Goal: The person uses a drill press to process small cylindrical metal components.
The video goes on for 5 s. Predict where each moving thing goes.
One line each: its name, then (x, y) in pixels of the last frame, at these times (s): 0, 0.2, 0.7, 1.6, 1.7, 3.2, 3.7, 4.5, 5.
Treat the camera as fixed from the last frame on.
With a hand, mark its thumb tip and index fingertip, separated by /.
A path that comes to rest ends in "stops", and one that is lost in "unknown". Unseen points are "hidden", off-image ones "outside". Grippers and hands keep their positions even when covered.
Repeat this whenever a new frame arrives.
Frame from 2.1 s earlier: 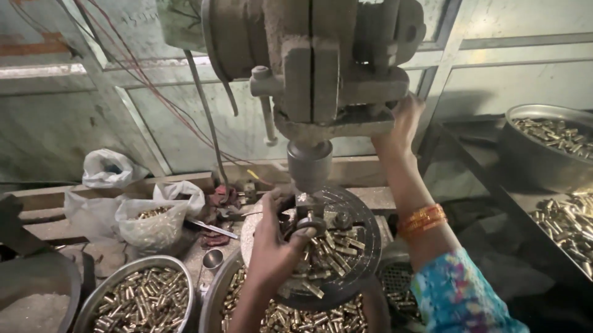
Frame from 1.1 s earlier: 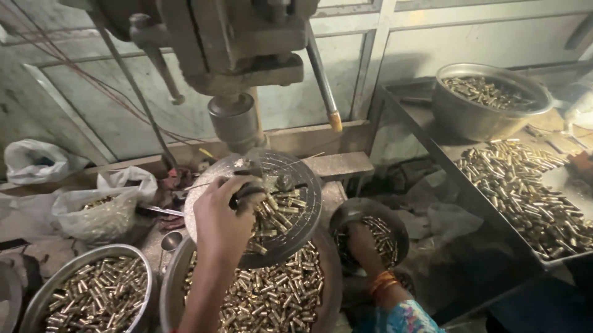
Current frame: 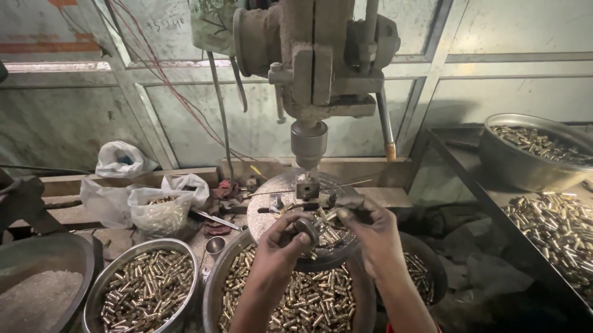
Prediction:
round dark metal holder: (306, 232) (311, 231) (304, 205) (304, 201) (301, 201) (310, 225) (298, 211) (304, 201) (306, 195)
drill press feed lever with orange tip: (385, 122) (385, 122) (385, 122) (380, 111) (386, 120) (386, 120) (386, 120) (391, 92) (379, 123)
small brass cylinder: (327, 218) (328, 223) (307, 192) hidden hidden hidden hidden hidden hidden
small brass cylinder: hidden hidden hidden hidden hidden (331, 221) (306, 195) hidden hidden
left hand: (308, 235)/(311, 219) (312, 237)/(315, 220) (299, 209)/(298, 191) (304, 206)/(288, 173) (302, 202)/(293, 175) (312, 227)/(314, 221) (297, 216)/(299, 203) (305, 205)/(291, 170) (305, 202)/(310, 182)
right hand: (342, 213)/(341, 204) (338, 217)/(335, 211) (348, 218)/(345, 206) (369, 119)/(381, 97) (382, 178)/(385, 170) (343, 217)/(343, 211) (348, 217)/(343, 206) (371, 85)/(368, 80) (375, 232)/(373, 230)

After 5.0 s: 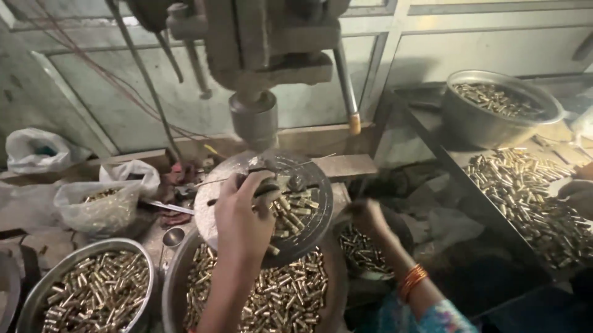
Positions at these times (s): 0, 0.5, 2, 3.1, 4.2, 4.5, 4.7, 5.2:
round dark metal holder: (265, 189) (244, 219) (262, 202) (258, 209) (285, 227) (292, 228) (290, 232) (263, 201)
drill press feed lever with orange tip: (347, 89) (347, 89) (356, 59) (352, 86) stops
small brass cylinder: hidden hidden hidden hidden (333, 214) (316, 218) (313, 220) hidden
left hand: (266, 196)/(268, 172) (257, 218)/(255, 199) (270, 200)/(240, 161) (267, 214)/(268, 193) (287, 234)/(292, 213) (295, 231)/(302, 217) (293, 235)/(298, 225) (260, 210)/(264, 185)
right hand: (350, 207)/(348, 206) (358, 232)/(355, 226) (331, 63)/(339, 46) (360, 238)/(361, 234) (345, 215)/(342, 207) (329, 215)/(327, 206) (327, 210)/(321, 208) (328, 213)/(317, 198)

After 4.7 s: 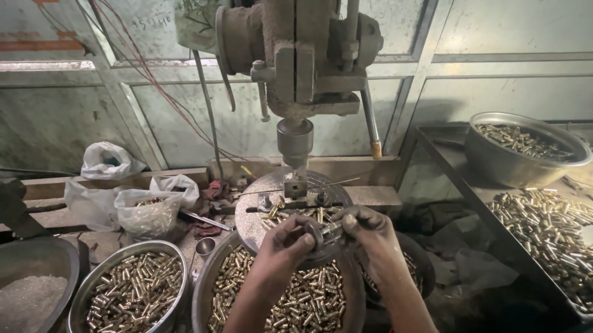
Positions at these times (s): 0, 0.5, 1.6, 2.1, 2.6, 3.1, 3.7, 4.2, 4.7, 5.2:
round dark metal holder: (310, 235) (290, 207) (280, 195) (296, 203) (270, 215) (293, 222) (291, 195) (300, 206) (296, 197) (270, 219)
drill press feed lever with orange tip: (371, 120) (371, 120) (359, 111) (369, 120) (369, 120) (369, 120) (369, 120) (383, 96) (370, 119) (370, 119)
small brass cylinder: hidden hidden hidden hidden (351, 215) (314, 214) hidden hidden hidden hidden
left hand: (312, 237)/(317, 230) (287, 214)/(293, 194) (283, 203)/(277, 173) (296, 209)/(302, 190) (272, 219)/(270, 205) (298, 227)/(300, 213) (295, 197)/(271, 156) (301, 204)/(280, 169) (298, 206)/(303, 188) (281, 223)/(284, 207)
right hand: (343, 221)/(338, 219) (344, 222)/(335, 210) (350, 131)/(361, 111) (375, 275)/(377, 272) (361, 217)/(358, 210) (325, 217)/(322, 208) (372, 157)/(391, 135) (349, 96)/(362, 77) (372, 262)/(371, 257) (375, 227)/(375, 220)

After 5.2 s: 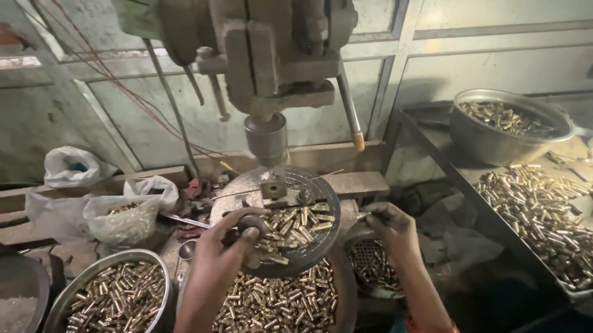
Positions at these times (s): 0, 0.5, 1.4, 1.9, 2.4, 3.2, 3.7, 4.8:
round dark metal holder: (250, 228) (286, 235) (275, 205) (278, 209) (274, 203) (259, 226) (262, 213) (266, 198)
drill press feed lever with orange tip: (349, 109) (349, 109) (349, 109) (361, 86) (349, 110) (349, 110) (349, 110) (352, 102)
small brass cylinder: (363, 215) (306, 225) hidden hidden hidden hidden hidden hidden
small brass cylinder: hidden hidden hidden hidden hidden (348, 207) (271, 195) hidden
left hand: (262, 232)/(265, 213) (287, 237)/(292, 220) (264, 206)/(258, 177) (280, 208)/(261, 169) (275, 209)/(269, 187) (264, 231)/(267, 209) (270, 216)/(270, 197) (268, 202)/(249, 167)
right hand: (366, 220)/(366, 213) (314, 221)/(308, 215) (360, 202)/(357, 190) (334, 81)/(338, 66) (358, 197)/(357, 190) (357, 210)/(357, 203) (301, 215)/(298, 201) (339, 128)/(344, 111)

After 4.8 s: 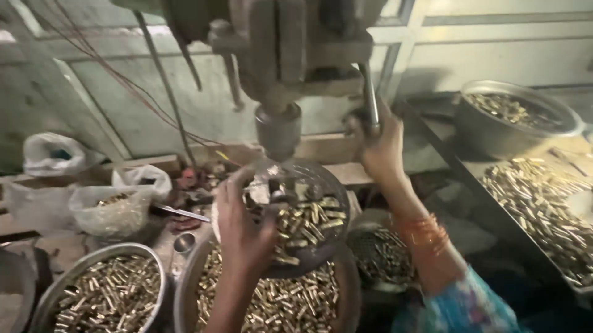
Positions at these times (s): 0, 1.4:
round dark metal holder: (276, 205) (297, 242)
left hand: (278, 209)/(257, 171) (297, 239)/(308, 224)
right hand: (353, 125)/(359, 107) (331, 230)/(326, 221)

